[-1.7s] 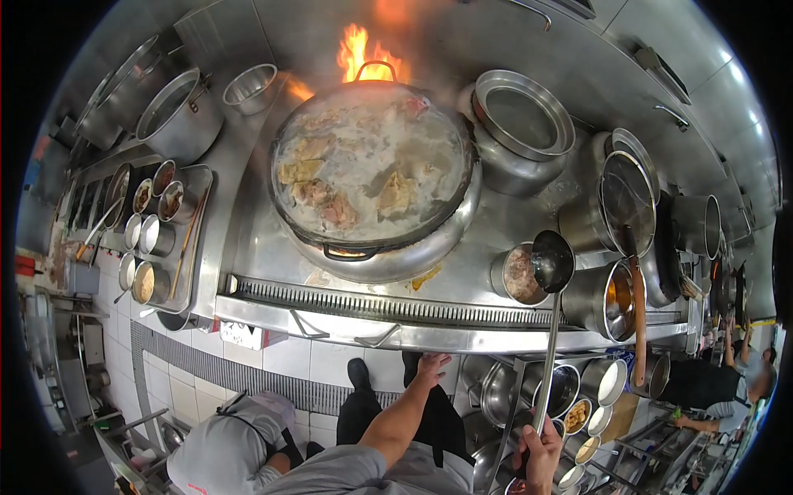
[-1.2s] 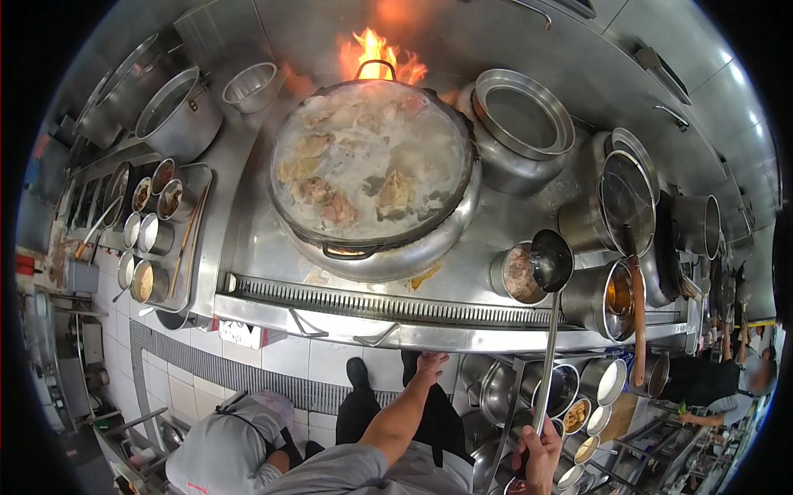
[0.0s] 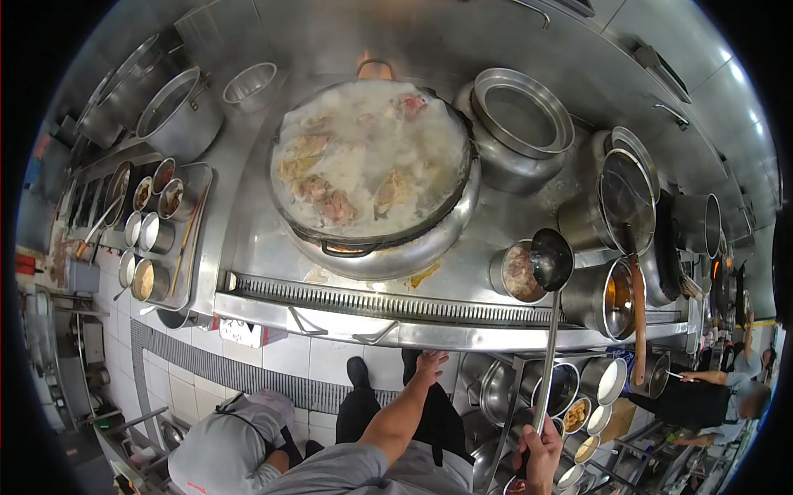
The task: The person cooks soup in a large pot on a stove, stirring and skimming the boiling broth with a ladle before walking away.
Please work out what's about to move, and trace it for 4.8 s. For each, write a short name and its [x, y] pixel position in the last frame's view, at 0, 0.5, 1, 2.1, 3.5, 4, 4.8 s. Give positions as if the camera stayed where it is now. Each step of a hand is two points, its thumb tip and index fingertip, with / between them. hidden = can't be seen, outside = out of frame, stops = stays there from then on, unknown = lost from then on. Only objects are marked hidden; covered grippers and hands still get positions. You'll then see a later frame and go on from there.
long-handled metal ladle: [554, 327] [555, 328] [556, 329] [555, 327] [570, 314] [598, 221] [590, 201]
left hand: [443, 349]/[442, 347] [445, 349]/[444, 347] [446, 349]/[445, 348] [445, 349]/[444, 347] [376, 378]/[373, 374] [312, 417]/[314, 415] [317, 407]/[318, 406]
right hand: [530, 427]/[535, 410] [532, 426]/[536, 410] [531, 428]/[535, 411] [532, 426]/[536, 409] [550, 409]/[548, 390] [597, 294]/[590, 279] [595, 266]/[584, 252]

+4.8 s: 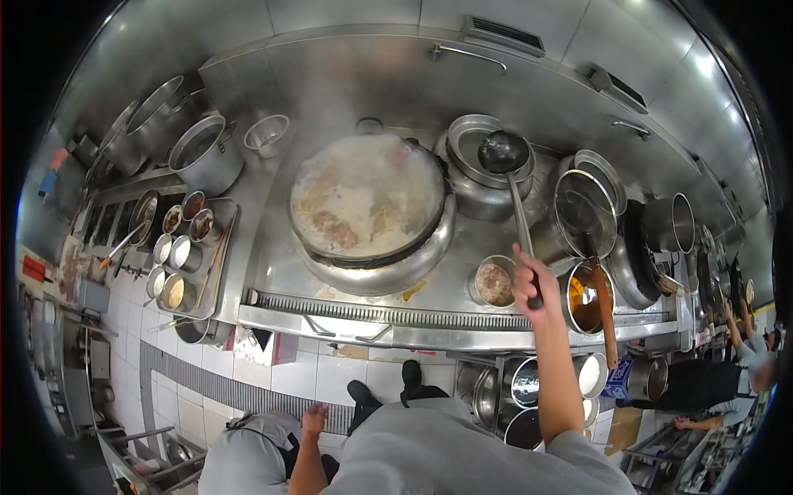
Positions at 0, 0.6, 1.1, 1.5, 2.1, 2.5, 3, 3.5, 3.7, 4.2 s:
long-handled metal ladle: [518, 210] [495, 168] [489, 103] [520, 163] [447, 310] [368, 344] [358, 353] [349, 357] [349, 358] [381, 353]
left hand: [324, 408]/[325, 408] [334, 438]/[334, 438] [332, 423]/[332, 422] [336, 433]/[337, 434] [320, 402]/[320, 401] [298, 412]/[299, 411] [295, 406]/[296, 407] [302, 407]/[302, 405] [301, 406]/[302, 404] [297, 412]/[299, 414]
right hand: [527, 256]/[519, 248] [486, 182]/[487, 182] [493, 111]/[492, 114] [518, 205]/[517, 207] [451, 398]/[447, 389] [394, 425]/[385, 422] [381, 433]/[371, 428] [371, 432]/[363, 429] [371, 434]/[362, 431] [392, 442]/[385, 437]

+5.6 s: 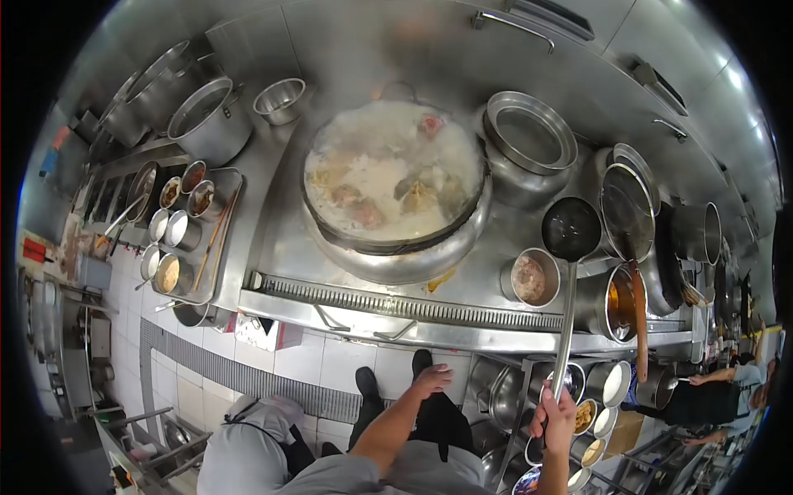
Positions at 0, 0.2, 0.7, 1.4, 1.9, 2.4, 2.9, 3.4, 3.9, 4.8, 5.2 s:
long-handled metal ladle: [569, 316] [578, 315] [582, 313] [580, 307] stops
left hand: [449, 373]/[447, 368] [468, 359]/[463, 353] [464, 351]/[462, 349] [455, 353]/[455, 352] stops
right hand: [549, 392]/[545, 387] [556, 397]/[554, 391] [564, 394]/[564, 392] [564, 390]/[564, 389] stops

